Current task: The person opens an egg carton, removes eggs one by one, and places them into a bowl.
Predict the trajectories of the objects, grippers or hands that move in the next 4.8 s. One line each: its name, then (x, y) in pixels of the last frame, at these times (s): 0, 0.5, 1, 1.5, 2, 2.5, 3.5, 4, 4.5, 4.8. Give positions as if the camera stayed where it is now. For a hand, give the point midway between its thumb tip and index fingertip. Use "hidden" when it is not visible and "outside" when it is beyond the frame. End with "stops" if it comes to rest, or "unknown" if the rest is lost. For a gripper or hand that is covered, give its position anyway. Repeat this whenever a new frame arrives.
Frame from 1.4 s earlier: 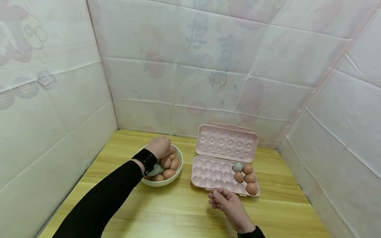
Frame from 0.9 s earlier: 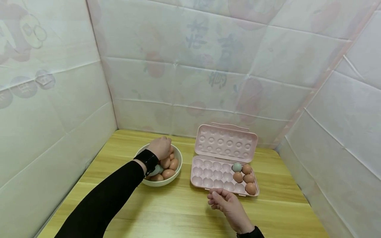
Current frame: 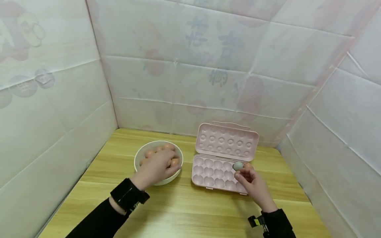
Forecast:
brown egg: (238, 175) (238, 175) (238, 175) (240, 173) (225, 171) (205, 181) (178, 168) (151, 155) stops
left hand: (175, 165) (181, 184) (182, 188) (182, 189) (186, 186) (199, 188) (178, 170) (149, 156) stops
right hand: (235, 176) (237, 176) (237, 177) (237, 173) (227, 171) (207, 181) (205, 187) (215, 186) (218, 185) (219, 185)

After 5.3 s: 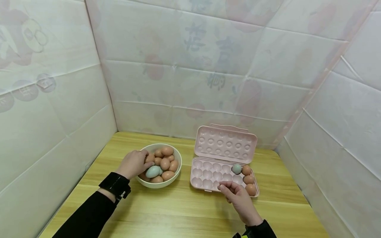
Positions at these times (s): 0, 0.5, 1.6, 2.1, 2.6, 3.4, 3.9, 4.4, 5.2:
pale blue-green egg: (236, 169) (236, 169) (236, 169) (236, 169) (236, 168) (236, 169) (236, 167) (215, 169) (192, 187)
left hand: (146, 162) (145, 165) (156, 166) (174, 189) (179, 197) (195, 206) (196, 206) (185, 186) (187, 187)
right hand: (219, 187) (219, 187) (240, 168) (239, 165) (236, 167) (236, 171) (235, 169) (215, 171) (192, 190)

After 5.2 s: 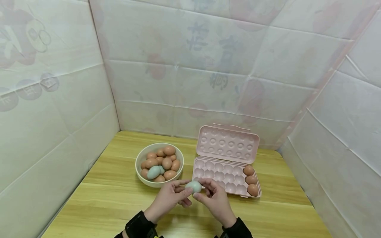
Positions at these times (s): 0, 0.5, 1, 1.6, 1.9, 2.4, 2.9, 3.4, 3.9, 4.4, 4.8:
pale blue-green egg: (193, 187) (190, 184) (160, 154) stops
left hand: (189, 187) (186, 183) (161, 156) (161, 157) (160, 156) (164, 153) (189, 176) (194, 192) (195, 194) (197, 194) (227, 190)
right hand: (193, 190) (196, 190) (215, 187) (222, 189) (222, 190) (236, 185) (252, 185) (251, 187) (251, 187) (253, 183) (253, 182)

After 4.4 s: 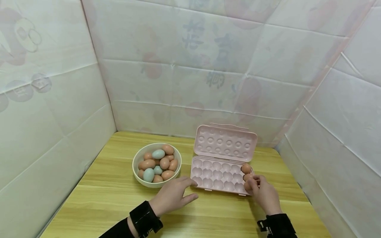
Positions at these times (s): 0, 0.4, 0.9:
left hand: (195, 194) (225, 189) (252, 188)

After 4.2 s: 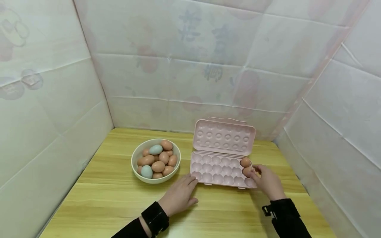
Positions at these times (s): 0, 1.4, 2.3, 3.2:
brown egg: (248, 172) (237, 156) (187, 155) (173, 160)
right hand: (249, 173) (237, 156) (186, 156) (176, 158)

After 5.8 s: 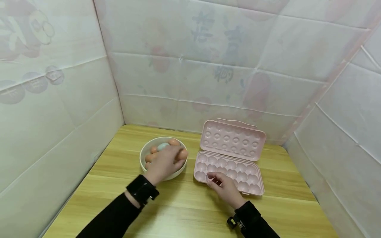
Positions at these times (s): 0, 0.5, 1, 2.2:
brown egg: (182, 154) (152, 145) (151, 148) (148, 151)
left hand: (181, 159) (149, 145) (147, 149) (189, 170)

